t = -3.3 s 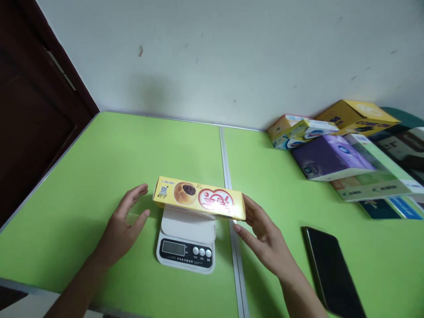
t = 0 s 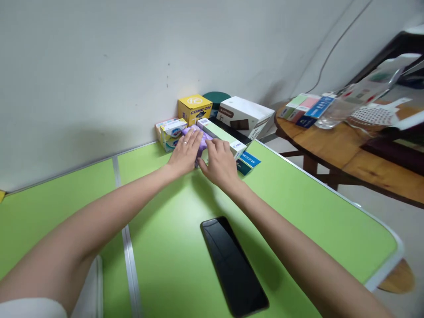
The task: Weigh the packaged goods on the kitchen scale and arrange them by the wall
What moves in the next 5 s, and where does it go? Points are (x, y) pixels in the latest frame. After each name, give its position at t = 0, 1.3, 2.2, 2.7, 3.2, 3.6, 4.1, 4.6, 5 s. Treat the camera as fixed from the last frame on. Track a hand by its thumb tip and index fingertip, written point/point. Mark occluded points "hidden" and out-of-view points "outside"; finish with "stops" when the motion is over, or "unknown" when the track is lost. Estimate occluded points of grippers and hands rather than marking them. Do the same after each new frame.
purple tissue pack: (197, 141) outside outside outside outside stops
light green toothpaste box: (222, 137) (222, 137) (222, 137) (222, 137) (222, 137) (222, 137) (222, 137) (221, 136) (176, 225)
left hand: (192, 157)/(203, 136) outside/(39, 274) outside outside outside outside/(70, 305) (208, 238)/(236, 224) (226, 170)/(234, 149) (117, 238)/(125, 208)
right hand: (200, 159)/(204, 144) (59, 285)/(74, 268) outside outside unknown

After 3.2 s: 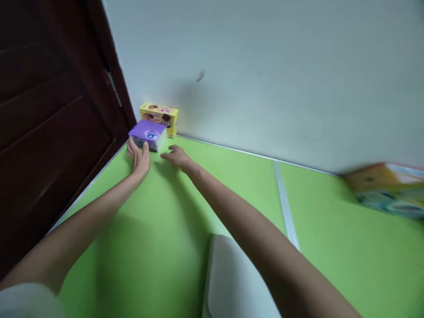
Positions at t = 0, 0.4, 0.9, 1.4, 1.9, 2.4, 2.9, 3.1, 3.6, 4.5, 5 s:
light green toothpaste box: outside outside outside outside outside (267, 301) (266, 273) (236, 193) (200, 137) (192, 129) (192, 129)
left hand: (147, 146)/(136, 139) outside unknown

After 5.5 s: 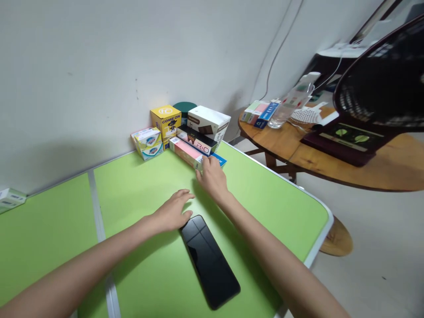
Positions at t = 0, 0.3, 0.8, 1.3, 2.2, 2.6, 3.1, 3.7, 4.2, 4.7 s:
pink toothpaste box: (187, 153) (185, 154) (167, 212) outside outside (0, 198) outside stops
left hand: (190, 211)/(195, 197) (187, 206)/(192, 196) (112, 248)/(107, 204) outside outside (9, 226)/outside (0, 232)/outside outside (190, 209)/(197, 191) (185, 196)/(188, 186)
right hand: (198, 170)/(200, 158) (193, 167)/(199, 161) (180, 231)/(183, 216) outside outside/(9, 213) (7, 198)/(8, 184) (13, 199)/(23, 199) outside (205, 185)/(200, 180) (208, 152)/(212, 145)

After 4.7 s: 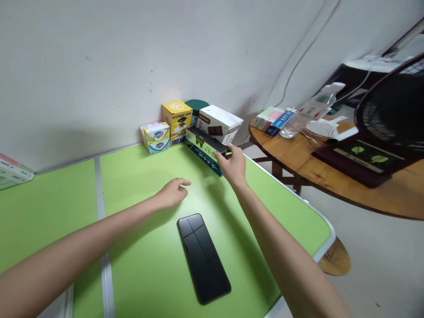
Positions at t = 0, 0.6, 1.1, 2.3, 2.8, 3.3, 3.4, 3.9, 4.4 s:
black and green toothpaste box: (208, 144) (74, 271) (28, 306) outside outside stops
left hand: (186, 193)/(190, 184) outside/(7, 295) outside outside outside outside outside (207, 199)/(215, 178) (207, 174)/(223, 161)
right hand: (215, 152)/(220, 147) (96, 286)/(97, 256) (50, 305)/(63, 265) outside outside outside outside (219, 185)/(224, 174) (218, 169)/(227, 162)

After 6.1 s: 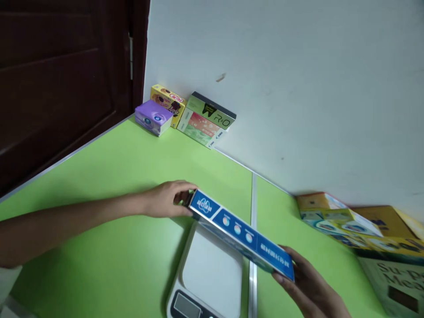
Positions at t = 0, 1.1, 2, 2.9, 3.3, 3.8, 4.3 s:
blue toothpaste box: (241, 234) (201, 140) (201, 135) stops
yellow and white soap box: (348, 218) (348, 218) (348, 218) (344, 257) (250, 269) (239, 229) (199, 120)
left hand: (188, 210)/(198, 190) (187, 154)/(190, 145) outside/(335, 312) (331, 249)/(346, 243) (220, 260)/(232, 239) (211, 223)/(219, 204) (188, 151)/(196, 125)

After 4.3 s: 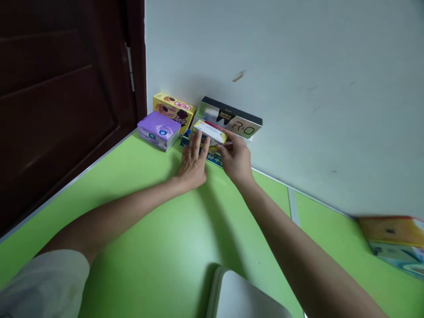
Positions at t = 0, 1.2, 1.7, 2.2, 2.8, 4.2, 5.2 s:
blue and white soap box: (401, 258) (401, 258) (401, 258) outside outside (235, 145) (414, 204)

